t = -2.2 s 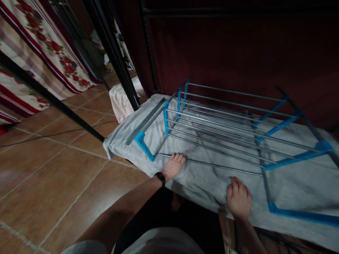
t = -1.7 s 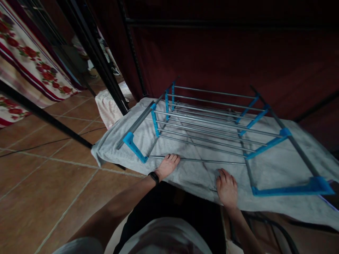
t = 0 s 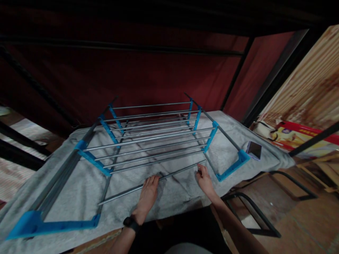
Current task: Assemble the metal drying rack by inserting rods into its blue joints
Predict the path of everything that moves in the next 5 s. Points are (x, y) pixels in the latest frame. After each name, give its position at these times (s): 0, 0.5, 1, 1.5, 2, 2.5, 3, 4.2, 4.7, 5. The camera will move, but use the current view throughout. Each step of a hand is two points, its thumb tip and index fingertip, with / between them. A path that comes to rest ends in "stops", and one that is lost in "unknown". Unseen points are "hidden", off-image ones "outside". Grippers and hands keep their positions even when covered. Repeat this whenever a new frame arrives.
metal rod: (162, 178) (161, 183) (163, 191) (168, 192) (170, 192) (171, 191) (170, 191) (166, 197) (165, 198) (162, 201)
left hand: (151, 187)/(160, 179) (156, 191)/(163, 183) (175, 191)/(182, 185) (181, 193)/(187, 187) (181, 192)/(187, 186) (181, 192)/(188, 186) (181, 193)/(188, 187) (186, 197)/(189, 191) (121, 225)/(126, 218) (94, 229)/(91, 226)
right hand: (199, 173)/(197, 165) (202, 170)/(202, 164) (206, 183)/(205, 175) (211, 187)/(209, 178) (220, 190)/(219, 183) (224, 185)/(224, 177) (222, 186)/(221, 176) (219, 188)/(222, 186) (188, 206)/(182, 199) (146, 207)/(136, 201)

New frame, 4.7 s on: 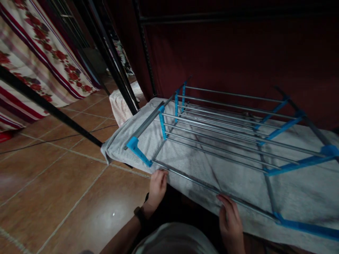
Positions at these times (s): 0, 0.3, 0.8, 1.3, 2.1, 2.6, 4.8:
metal rod: (200, 183) (199, 184) (197, 184) (198, 185) (198, 185) (198, 186) (209, 185)
left hand: (164, 176)/(168, 175) (149, 166)/(148, 163) (150, 166)/(151, 161) (151, 167)/(152, 162) (149, 168)/(151, 164) (149, 169)/(151, 166) unknown
right hand: (222, 209)/(217, 198) (184, 179)/(178, 169) (177, 178)/(171, 171) (177, 178)/(172, 171) (176, 179)/(171, 172) (176, 178)/(171, 173) (287, 232)/(299, 224)

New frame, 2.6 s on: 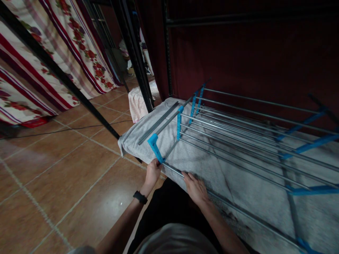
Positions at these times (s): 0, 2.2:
metal rod: (208, 191) (220, 192)
metal drying rack with blue joints: (231, 143) (225, 137)
right hand: (186, 179)/(182, 173) outside

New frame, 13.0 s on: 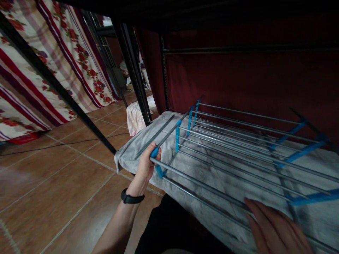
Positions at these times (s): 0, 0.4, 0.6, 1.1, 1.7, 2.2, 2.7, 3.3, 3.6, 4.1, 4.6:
metal rod: hidden (229, 203) (229, 202) (229, 201) (228, 202) (228, 201) (221, 193) stops
left hand: (156, 143)/(157, 153) (157, 144)/(159, 152) (156, 143)/(157, 152) (151, 141)/(159, 152) (148, 142)/(161, 153) (151, 142)/(162, 152) (163, 140)/(164, 143) (175, 131)/(176, 135) stops

